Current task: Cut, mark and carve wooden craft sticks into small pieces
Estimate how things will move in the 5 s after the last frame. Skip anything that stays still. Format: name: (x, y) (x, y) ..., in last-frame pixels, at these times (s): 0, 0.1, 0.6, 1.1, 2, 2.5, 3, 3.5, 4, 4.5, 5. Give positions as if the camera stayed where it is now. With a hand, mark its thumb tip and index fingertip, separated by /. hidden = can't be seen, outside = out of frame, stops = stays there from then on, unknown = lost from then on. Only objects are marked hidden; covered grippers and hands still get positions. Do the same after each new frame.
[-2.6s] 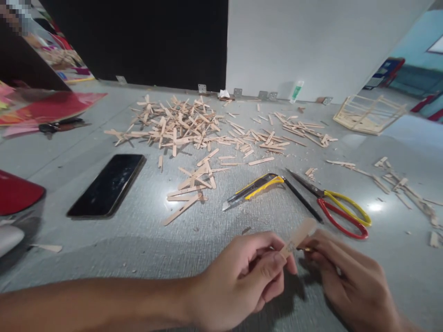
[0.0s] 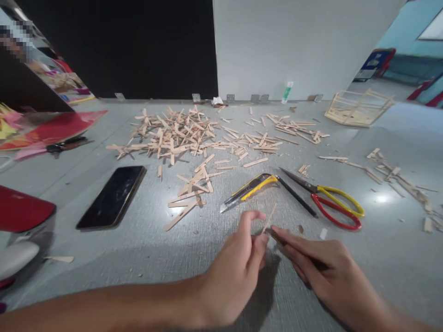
flat wooden craft stick: (268, 221) (265, 229) (262, 224) (262, 224) (265, 227) (260, 224) (238, 188) (225, 205) (210, 217) (210, 218) (209, 221)
slim brass-coloured carving knife: (294, 249) (296, 252) (296, 252) (296, 253) (296, 257) (294, 244) (270, 205) (261, 224) (243, 234) stops
left hand: (266, 232)/(266, 224) (263, 234)/(263, 234) (277, 233)/(273, 246) (270, 223)/(272, 246) (265, 236)/(270, 248) (272, 225)/(270, 249) (245, 186)/(248, 212) (234, 210)/(236, 221) (221, 226)/(224, 234) (219, 230)/(225, 238) (216, 225)/(219, 242)
right hand: (289, 248)/(269, 231) (290, 249)/(269, 231) (290, 250)/(270, 228) (290, 252)/(270, 228) (288, 256)/(269, 234) (287, 246)/(268, 229) (261, 207)/(245, 196) (259, 223)/(237, 208) (236, 230)/(221, 217) (237, 235)/(219, 221) (235, 234)/(214, 225)

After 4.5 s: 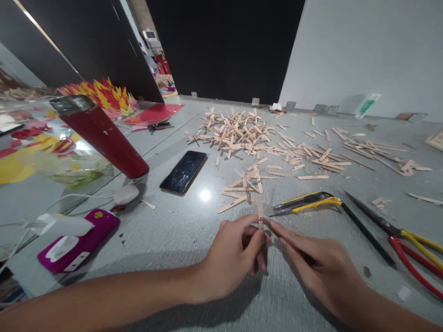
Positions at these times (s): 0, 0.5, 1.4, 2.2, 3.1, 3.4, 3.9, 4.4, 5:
slim brass-coloured carving knife: (294, 247) (295, 245) (301, 245) (302, 240) (300, 241) (301, 241) (305, 245) (299, 248) (296, 247)
left hand: (268, 232)/(271, 243) (268, 227)/(268, 244) (276, 230)/(269, 245) (273, 222)/(268, 244) (272, 224)/(269, 233) (273, 225)/(268, 240) (273, 231)/(262, 235) (274, 232)/(268, 234) (269, 229)/(264, 237)
right hand: (285, 245)/(270, 224) (284, 243)/(266, 226) (292, 243)/(270, 226) (292, 237)/(271, 221) (291, 239)/(272, 222) (292, 238)/(274, 223) (299, 242)/(283, 223) (295, 245)/(279, 224) (292, 246)/(272, 228)

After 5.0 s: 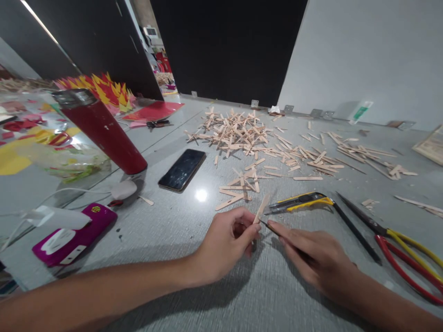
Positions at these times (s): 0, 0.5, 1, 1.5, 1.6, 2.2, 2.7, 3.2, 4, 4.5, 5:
flat wooden craft stick: (260, 213) (258, 214) (260, 214) (261, 211) (263, 211) (268, 215) (275, 233) (272, 245) (262, 228) (247, 215) (254, 206)
slim brass-coloured carving knife: (289, 243) (291, 245) (294, 244) (292, 248) (294, 244) (296, 245) (326, 244) (304, 242) (299, 246) (294, 245) (290, 248)
left hand: (265, 225)/(260, 234) (264, 223)/(258, 234) (267, 223)/(258, 234) (267, 219)/(261, 231) (267, 219)/(260, 232) (266, 221)/(258, 238) (265, 232)/(266, 250) (269, 243)/(268, 261) (276, 239)/(277, 240) (258, 224)/(253, 226) (262, 218)/(252, 224)
right hand: (285, 242)/(267, 224) (289, 243)/(271, 223) (291, 239)/(280, 216) (288, 244)/(273, 220) (288, 241)/(273, 217) (288, 241)/(278, 223) (303, 235)/(301, 234) (272, 242)/(283, 252) (273, 239)/(276, 251) (283, 241)/(270, 234) (287, 242)/(279, 232)

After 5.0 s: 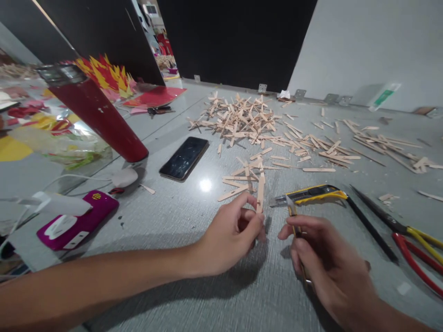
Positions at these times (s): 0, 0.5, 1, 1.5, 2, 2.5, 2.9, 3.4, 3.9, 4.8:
flat wooden craft stick: (260, 198) (265, 202) (271, 204) (272, 205) (274, 211) (313, 221) (312, 224) (309, 221) stops
slim brass-coloured carving knife: (299, 244) (301, 267) (297, 263) (297, 265) (308, 265) (339, 272) (334, 272) stops
left hand: (269, 211)/(258, 217) (272, 219)/(270, 230) (270, 227)/(266, 242) (273, 226)/(268, 243) (283, 233)/(279, 234) (324, 244)/(313, 242) (319, 248)/(311, 253) (316, 241)/(310, 256) (312, 231)/(302, 254) (298, 226)/(293, 245)
right hand: (296, 237)/(287, 226) (288, 241)/(284, 234) (282, 237)/(278, 230) (284, 239)/(279, 229) (286, 239)/(279, 231) (323, 247)/(315, 243) (321, 254)/(313, 252) (322, 253)/(311, 253) stops

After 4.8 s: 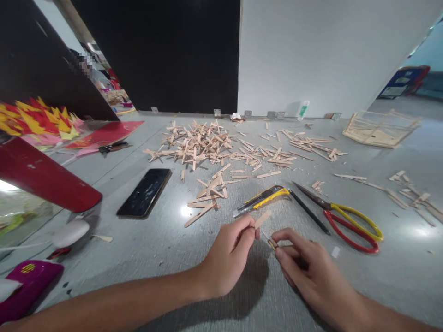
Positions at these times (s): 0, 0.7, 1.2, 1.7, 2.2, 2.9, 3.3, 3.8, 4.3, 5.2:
slim brass-coloured carving knife: (286, 258) (285, 258) (286, 258) (286, 258) (286, 258) (291, 252) (291, 252) (292, 251) (292, 252) (297, 267)
left hand: (254, 227)/(252, 245) (249, 235)/(253, 245) (249, 235)/(254, 243) (248, 235)/(253, 244) (249, 233)/(253, 241) (261, 224)/(266, 234) (264, 226)/(267, 254) (267, 229)/(269, 257) (266, 231)/(267, 258) (265, 228)/(266, 236)
right hand: (275, 246)/(271, 248) (274, 248)/(270, 249) (274, 249)/(269, 249) (274, 249)/(268, 250) (273, 249)/(267, 249) (281, 247)/(266, 229) (280, 247)/(263, 227) (280, 246)/(263, 227) (280, 246)/(263, 227) (286, 239)/(275, 235)

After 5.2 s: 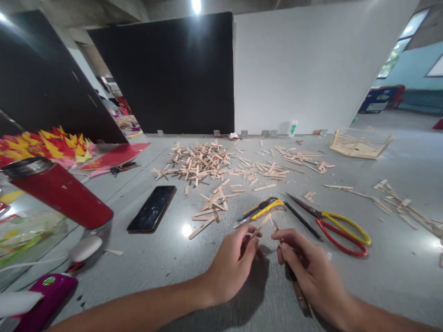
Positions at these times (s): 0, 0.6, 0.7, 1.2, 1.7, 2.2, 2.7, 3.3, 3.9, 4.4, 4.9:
flat wooden craft stick: (261, 225) (254, 223) (254, 223) (235, 208) (222, 215) (236, 208) (249, 201) stops
slim brass-coloured carving knife: (291, 269) (289, 288) (288, 288) (284, 287) (283, 288) stops
cross-shaped wooden stick piece: hidden hidden hidden hidden hidden hidden (224, 201) (221, 196) (218, 191) (223, 197) (223, 197)
left hand: (261, 234)/(263, 243) (259, 231)/(261, 237) (259, 232)/(262, 236) (223, 235)/(229, 237) (201, 237)/(214, 235) (235, 205)/(239, 205) (231, 177)/(221, 193) (215, 203)/(214, 198) (211, 172)/(211, 171) (207, 172)/(206, 166) (211, 218)/(209, 213)
right hand: (280, 243)/(271, 242) (282, 259)/(277, 283) (278, 256)/(278, 282) (274, 255)/(278, 283) (274, 255)/(278, 284) stops

